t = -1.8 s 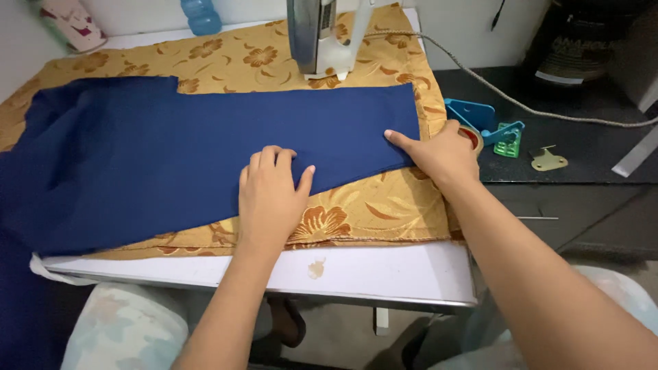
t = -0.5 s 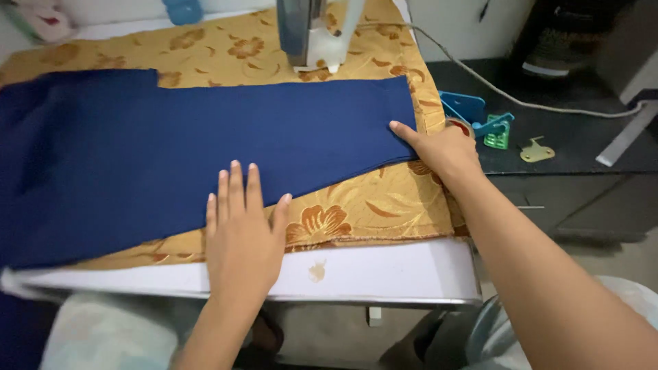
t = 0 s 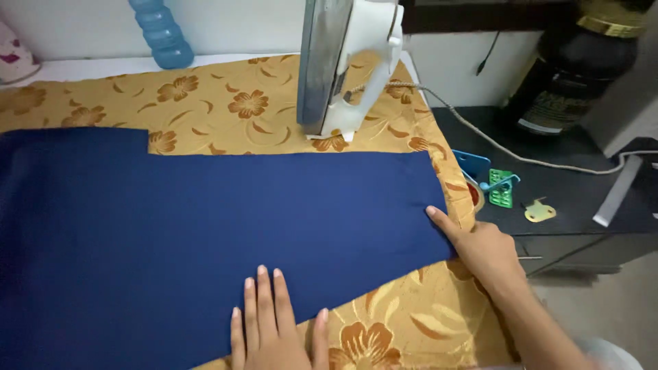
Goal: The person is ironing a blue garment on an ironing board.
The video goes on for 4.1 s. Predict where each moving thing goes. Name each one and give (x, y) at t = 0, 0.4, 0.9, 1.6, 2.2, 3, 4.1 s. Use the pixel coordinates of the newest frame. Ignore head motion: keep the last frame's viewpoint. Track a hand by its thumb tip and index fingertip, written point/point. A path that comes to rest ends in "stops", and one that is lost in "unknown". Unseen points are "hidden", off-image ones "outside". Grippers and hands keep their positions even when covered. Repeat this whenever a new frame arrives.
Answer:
navy blue garment: (164, 247) (126, 259) (130, 263) (126, 258) (111, 275) (86, 286) outside
left hand: (323, 308)/(273, 270) (305, 292)/(252, 259) (297, 240)/(251, 215) (294, 237)/(247, 215) (295, 244)/(260, 224) (324, 299)/(330, 282) (295, 270)/(305, 249)
right hand: (433, 213)/(468, 241) (429, 203)/(468, 226) (426, 200)/(479, 207) (426, 200)/(481, 209) (364, 246)/(382, 210) (398, 219)/(428, 190) (344, 256)/(337, 225)

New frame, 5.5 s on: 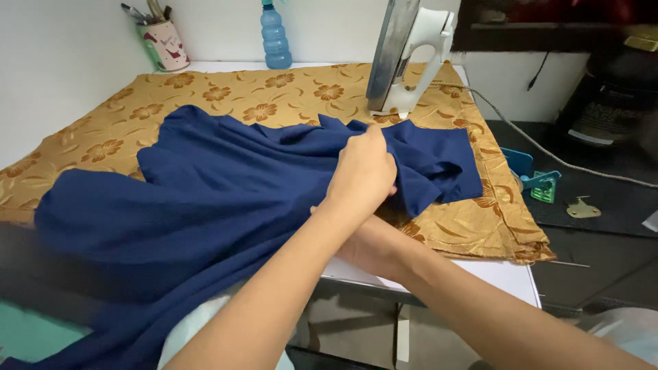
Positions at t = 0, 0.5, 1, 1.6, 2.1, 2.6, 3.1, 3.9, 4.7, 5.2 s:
navy blue garment: (226, 206) (263, 217) (273, 232) (264, 214) (308, 253) (306, 251) (306, 269) (294, 282) (312, 278) (270, 254)
left hand: (381, 155)/(377, 154) (378, 208)/(349, 210) (332, 189)/(326, 184) (129, 144)/(115, 142) (324, 216)/(316, 175) (305, 208)/(276, 175) (144, 189)/(146, 195) outside (268, 231)/(259, 218) (72, 187)/(80, 179)
right hand: (321, 218)/(312, 223) (357, 225)/(341, 238) (362, 201)/(347, 221) (420, 182)/(417, 187) (437, 177)/(435, 185) (436, 185)/(429, 187) (425, 183)/(419, 191) (416, 166)/(417, 163) (414, 171)/(414, 176) (434, 203)/(430, 199)

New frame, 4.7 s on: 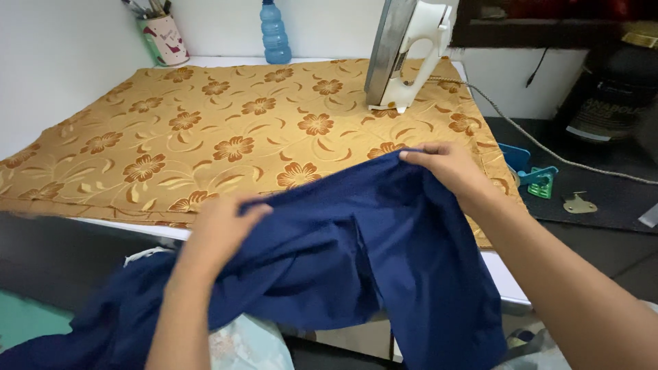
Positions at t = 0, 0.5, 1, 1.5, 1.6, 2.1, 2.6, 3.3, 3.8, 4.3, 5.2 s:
navy blue garment: (308, 257) (268, 236) (265, 206) (266, 198) (266, 197) (248, 187) (212, 181) (209, 186) (216, 181) (225, 176) (234, 183)
left hand: (266, 212)/(257, 201) (79, 171)/(87, 164) (145, 128)/(147, 141) (185, 124)/(161, 111) (194, 122)/(171, 109) (267, 135)/(256, 132) (310, 173)/(297, 155) (310, 173)/(299, 157) (311, 173)/(298, 156) (309, 173)/(298, 157) (347, 192)/(330, 164)
right hand: (406, 155)/(406, 161) (426, 187)/(422, 184) (431, 157)/(447, 151) (453, 154)/(455, 146) (456, 145)/(456, 135) (408, 144)/(414, 137) (422, 169)/(425, 158) (440, 175)/(448, 163) (451, 155)/(469, 137) (457, 166)/(473, 148) (478, 179)/(469, 161)

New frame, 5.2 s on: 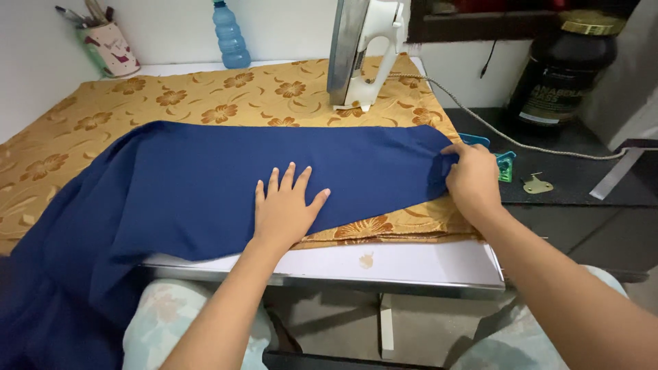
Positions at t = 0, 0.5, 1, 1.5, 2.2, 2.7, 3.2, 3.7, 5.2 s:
navy blue garment: (206, 195) (212, 189) (232, 191) (258, 185) (237, 173) (239, 176) (234, 179) (225, 184) (230, 183)
white clothes iron: (363, 49) (363, 49) (363, 49) (363, 49) (363, 49) (363, 49) (373, 40) (362, 37) (296, 99)
left hand: (327, 193)/(307, 166) (373, 171)/(363, 146) (298, 125)/(297, 124) (261, 117)/(261, 115) (296, 147)/(274, 132) (303, 142)/(283, 134) (267, 122)/(259, 118) (249, 136)/(244, 133) (197, 120)/(194, 111)
right hand: (454, 168)/(444, 151) (384, 157)/(384, 137) (422, 136)/(427, 125) (431, 118)/(435, 110) (391, 137)/(406, 117) (388, 100)/(405, 88) (391, 47)/(393, 47) (394, 41)/(398, 39) (308, 87)/(316, 79)

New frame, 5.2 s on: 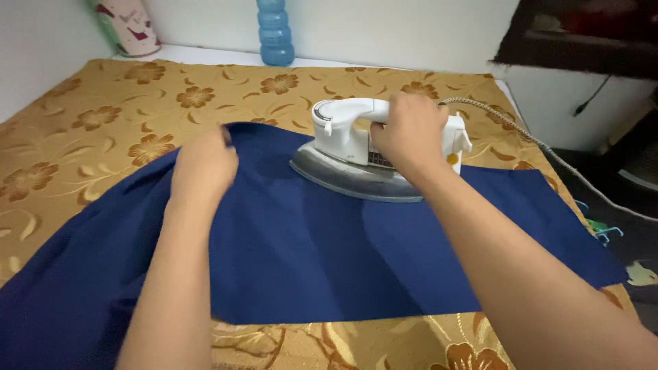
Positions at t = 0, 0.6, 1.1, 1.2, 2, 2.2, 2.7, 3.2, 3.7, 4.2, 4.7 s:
navy blue garment: (257, 231) (216, 237) (204, 241) (201, 241) (192, 249) (189, 248) (156, 266) (132, 266) (136, 266) (127, 285) (127, 285)
white clothes iron: (375, 152) (346, 213) (332, 244) (330, 243) (336, 244) (334, 243) (285, 244) (247, 246) (238, 252) (266, 253) (389, 247)
left hand: (225, 146)/(222, 131) (133, 259)/(143, 245) (144, 326)/(106, 266) (113, 308)/(100, 279) (110, 303)/(90, 282) (89, 306)/(69, 283) (83, 282)/(59, 280) (81, 300)/(55, 265) (46, 295)/(19, 279) (63, 289)/(68, 262) (122, 293)/(111, 247)
right hand: (379, 124)/(392, 115) (353, 172)/(364, 158) (338, 194)/(350, 175) (337, 195)/(350, 175) (336, 194)/(349, 178) (333, 195)/(348, 176) (293, 195)/(309, 177) (256, 200)/(270, 182) (263, 201)/(260, 183) (288, 201)/(287, 187) (388, 190)/(393, 175)

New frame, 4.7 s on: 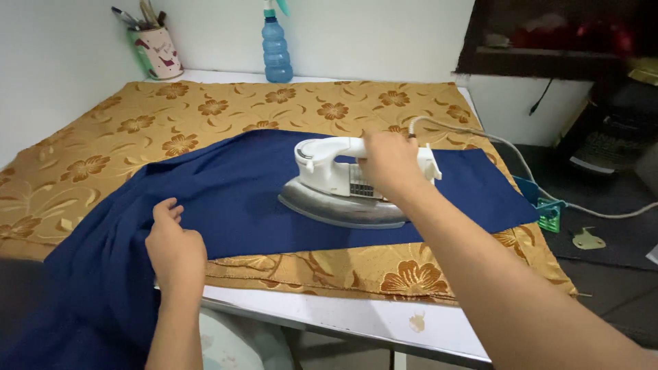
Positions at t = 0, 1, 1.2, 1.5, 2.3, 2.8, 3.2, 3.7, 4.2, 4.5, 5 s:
white clothes iron: (355, 183) (259, 196) (256, 194) (255, 192) (299, 196) (415, 185) (439, 193) (454, 172) (456, 177) (485, 188) (468, 171)
left hand: (177, 232)/(170, 201) (135, 212)/(126, 207) (138, 213)/(133, 206) (149, 214)/(153, 204) (128, 196)/(153, 190) (236, 181)/(232, 179) (317, 173)/(310, 171) (345, 170)/(339, 169) (347, 167)/(342, 166) (348, 169)/(344, 168) (355, 167)/(349, 166)
right hand: (361, 159)/(365, 148) (268, 172)/(269, 154) (266, 170)/(266, 154) (271, 166)/(268, 153) (321, 169)/(314, 154) (429, 168)/(439, 150) (430, 154)/(456, 169) (449, 134)/(467, 143) (455, 141)/(473, 147) (483, 149)/(501, 161) (466, 134)/(482, 144)

